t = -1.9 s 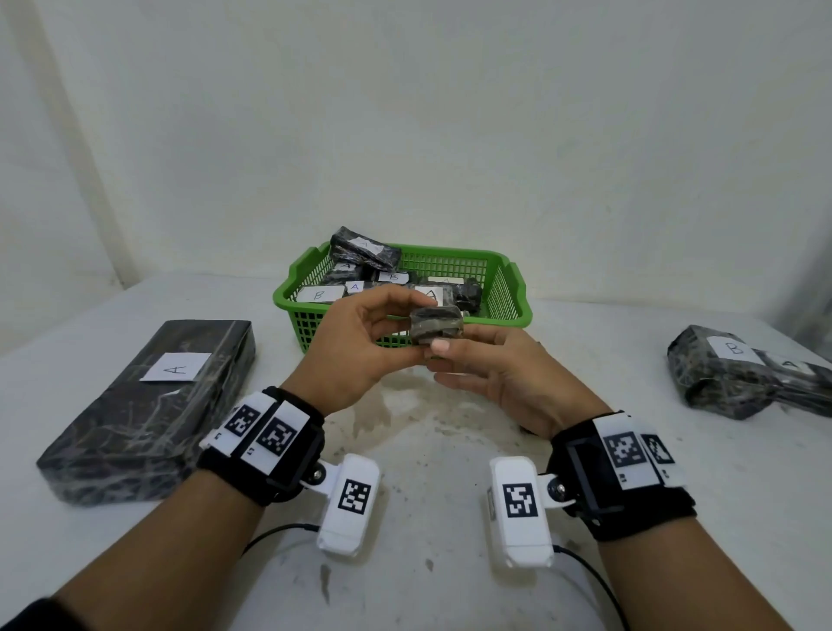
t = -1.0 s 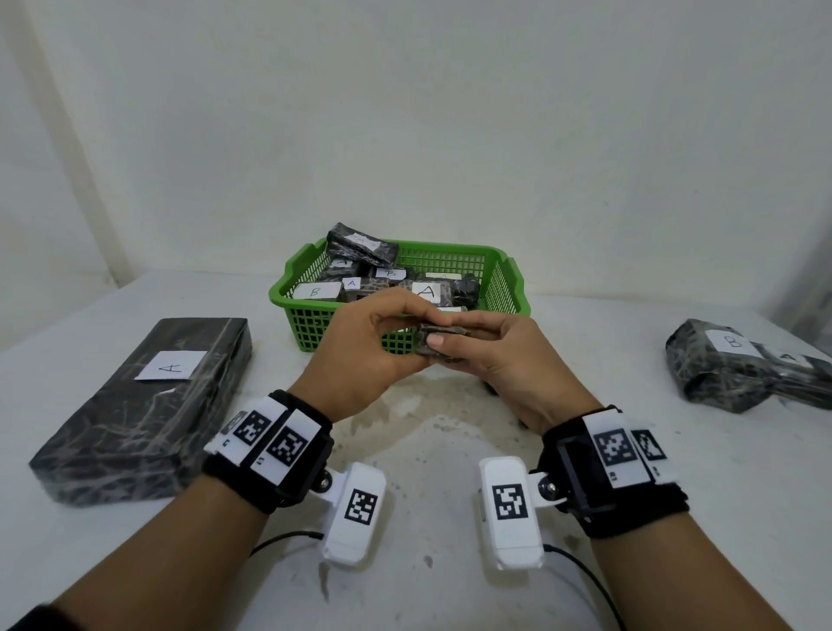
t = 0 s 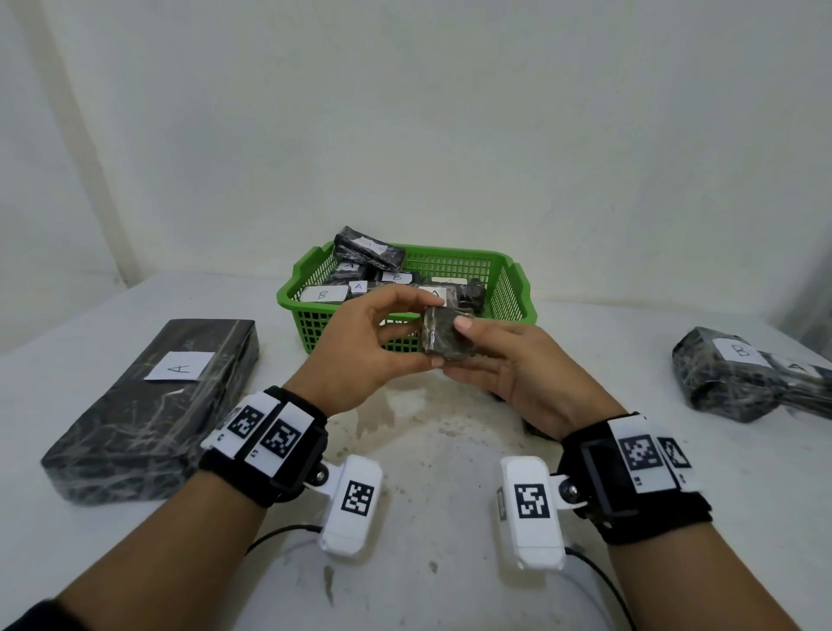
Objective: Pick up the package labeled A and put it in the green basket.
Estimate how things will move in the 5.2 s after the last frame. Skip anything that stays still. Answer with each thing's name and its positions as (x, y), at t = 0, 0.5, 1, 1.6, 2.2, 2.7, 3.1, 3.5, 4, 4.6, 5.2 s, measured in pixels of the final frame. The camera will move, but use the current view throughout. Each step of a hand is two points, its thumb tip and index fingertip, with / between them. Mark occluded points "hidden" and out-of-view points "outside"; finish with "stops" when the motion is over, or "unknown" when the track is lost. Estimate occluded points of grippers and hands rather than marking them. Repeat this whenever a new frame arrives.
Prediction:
left hand: (441, 365)/(437, 309) (439, 366)/(436, 309) (440, 365)/(433, 309) (435, 340)/(431, 295) (446, 366)/(448, 325) (439, 361)/(435, 323) (444, 357)/(441, 304) (441, 348)/(439, 304) (434, 352)/(436, 310) (441, 352)/(439, 312) (452, 353)/(443, 314)
right hand: (458, 327)/(443, 328) (444, 345)/(441, 326) (442, 341)/(437, 326) (459, 329)/(443, 318) (454, 331)/(441, 323) (455, 340)/(441, 325) (464, 340)/(454, 301) (461, 340)/(454, 311) (455, 331)/(441, 321) (453, 336)/(442, 315) (455, 327)/(456, 308)

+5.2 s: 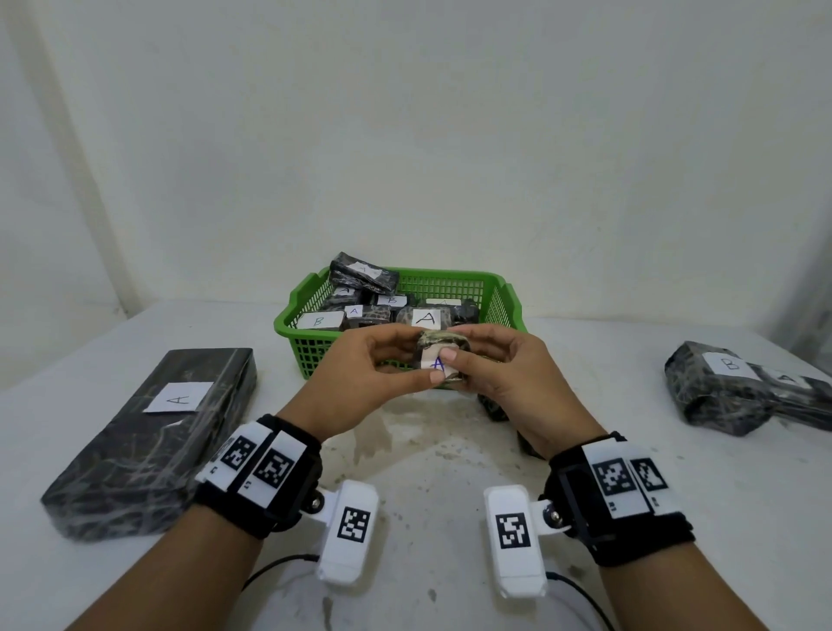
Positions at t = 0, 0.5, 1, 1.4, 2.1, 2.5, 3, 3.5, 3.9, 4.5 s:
small cube-shaped wrapped package labeled A: (443, 356) (410, 302) (376, 328) stops
small flat black package labeled A: (493, 409) (493, 409) (493, 409) (493, 409) (493, 409) (493, 409) (493, 409) (530, 387) (526, 393) (504, 346)
left hand: (444, 379)/(436, 340) (325, 276)/(327, 263) (303, 298)/(301, 310) (303, 300)/(304, 309) (307, 302)/(306, 310) (306, 291)/(298, 296) (467, 304)/(460, 277) (518, 402)/(503, 391) (512, 402)/(501, 378) (495, 358)/(488, 331)
right hand: (447, 353)/(449, 334) (415, 300)/(427, 294) (376, 323)/(395, 331) (372, 325)/(400, 334) (378, 319)/(391, 327) (431, 307)/(442, 289) (521, 373)/(523, 313) (577, 411)/(545, 359) (555, 412)/(540, 369) (517, 343)/(521, 319)

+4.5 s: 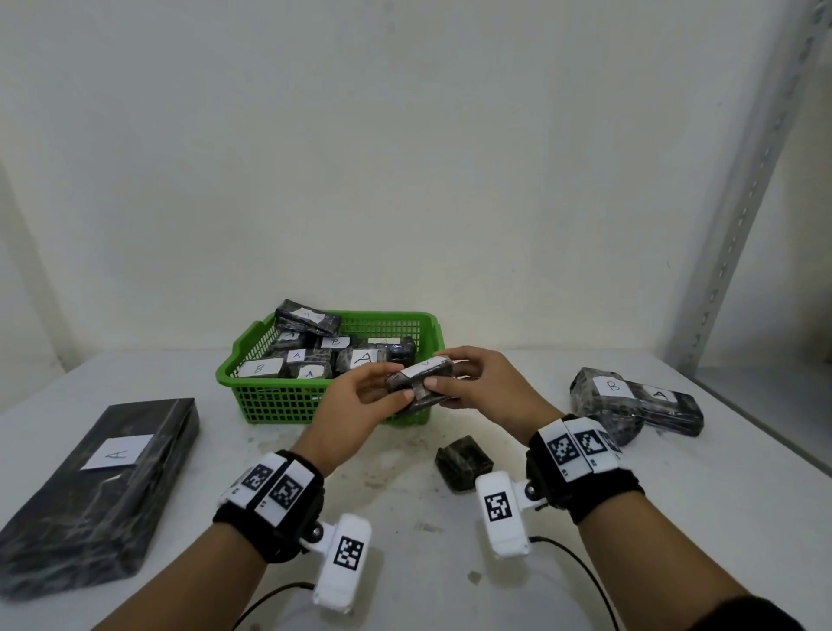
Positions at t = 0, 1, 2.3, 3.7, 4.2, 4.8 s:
small flat black package labeled A: (422, 383) (327, 396) (321, 419) (321, 410) stops
left hand: (408, 396)/(404, 372) (323, 412)/(328, 387) (321, 407)/(322, 376) (321, 415)/(325, 383) (319, 420)/(320, 376) (323, 414)/(324, 376)
right hand: (427, 382)/(434, 360) (335, 410)/(345, 383) (344, 397)/(349, 388) (344, 408)/(348, 384) (343, 412)/(350, 378) (349, 403)/(350, 388)

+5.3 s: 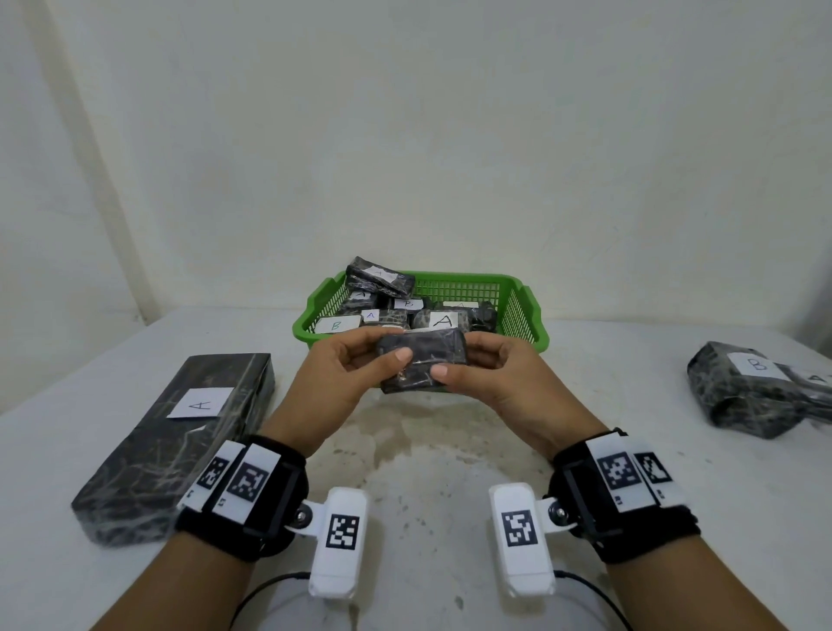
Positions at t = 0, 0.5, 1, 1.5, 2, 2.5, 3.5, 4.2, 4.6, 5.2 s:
left hand: (403, 354)/(406, 334) (405, 372)/(410, 338) (412, 361)/(416, 329) (409, 358)/(416, 340) (417, 374)/(413, 331) (424, 404)/(415, 322) (423, 379)/(428, 349) (416, 355)/(419, 358) (419, 354)/(414, 343) (416, 340)/(411, 342)
right hand: (436, 376)/(436, 347) (454, 339)/(431, 341) (424, 354)/(428, 336) (431, 361)/(429, 337) (421, 371)/(424, 337) (440, 343)/(428, 338) (423, 365)/(430, 335) (414, 399)/(419, 347) (435, 351)/(441, 344) (431, 343)/(440, 333)

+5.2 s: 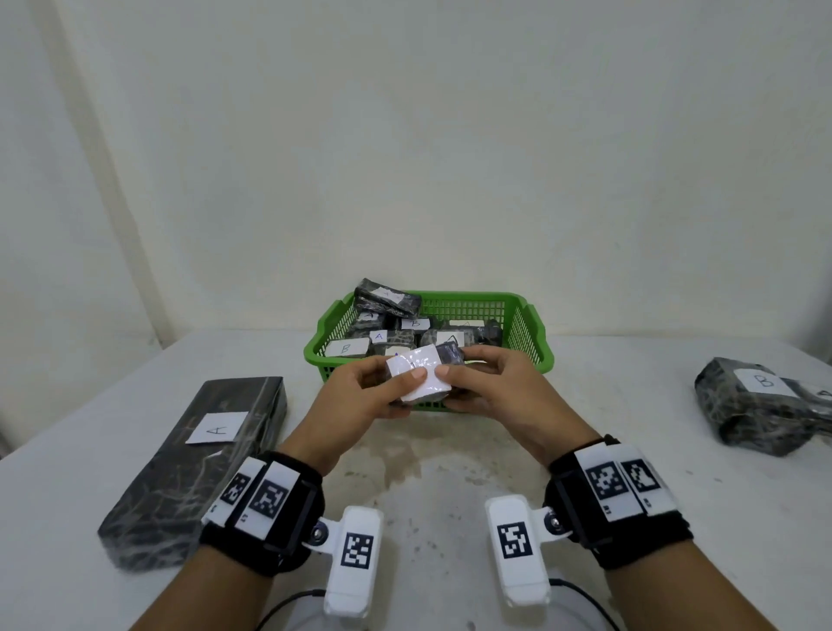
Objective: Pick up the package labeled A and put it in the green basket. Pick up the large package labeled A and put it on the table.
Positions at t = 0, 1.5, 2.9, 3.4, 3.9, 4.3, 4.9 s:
small flat black package labeled A: (425, 370) (357, 325) stops
large long black package labeled A: (200, 462) (200, 462) (200, 462) (200, 471) (191, 467) (173, 483) (369, 397)
left hand: (424, 367)/(419, 367) (319, 323)/(327, 331) (259, 336)/(231, 333) (268, 446)/(203, 480) (222, 491)/(172, 461) (119, 536)/(160, 439) (304, 421)/(280, 355)
right hand: (439, 369)/(447, 358) (358, 326)/(380, 333) (287, 419)/(284, 320) (276, 466)/(242, 373) (254, 464)/(216, 393) (254, 485)/(233, 402) (435, 398)/(436, 341)

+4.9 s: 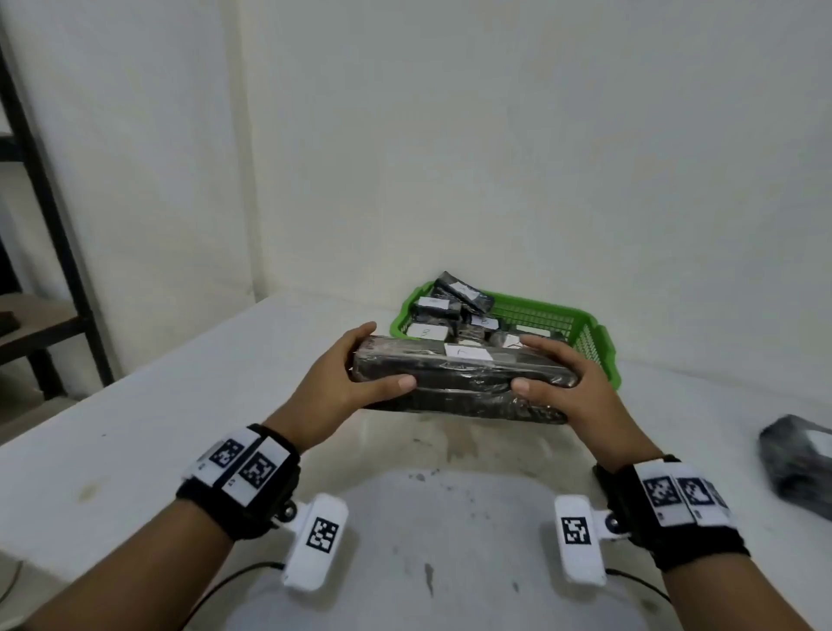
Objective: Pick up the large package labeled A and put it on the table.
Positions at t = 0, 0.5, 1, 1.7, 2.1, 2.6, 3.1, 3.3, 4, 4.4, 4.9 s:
large long black package labeled A: (464, 377) (565, 364) (568, 367) (566, 374) (575, 378) (580, 382) (569, 375) (578, 379) (579, 380) (581, 380) (587, 386)
left hand: (409, 385)/(382, 327) (538, 365)/(469, 305) (540, 367)/(486, 313) (530, 356)/(479, 310) (537, 371)/(502, 331) (540, 388)/(491, 325) (528, 369)/(477, 307) (537, 386)/(484, 314) (525, 371)/(482, 313) (538, 402)/(501, 297) (537, 365)/(513, 321)
right hand: (514, 390)/(518, 341) (605, 382)/(628, 332) (607, 402)/(614, 352) (627, 395)/(629, 344) (664, 373)/(635, 351) (627, 397)/(622, 357) (615, 409)/(636, 343) (620, 392)/(630, 352) (639, 413)/(641, 350) (647, 374)/(611, 378) (648, 380)/(629, 365)

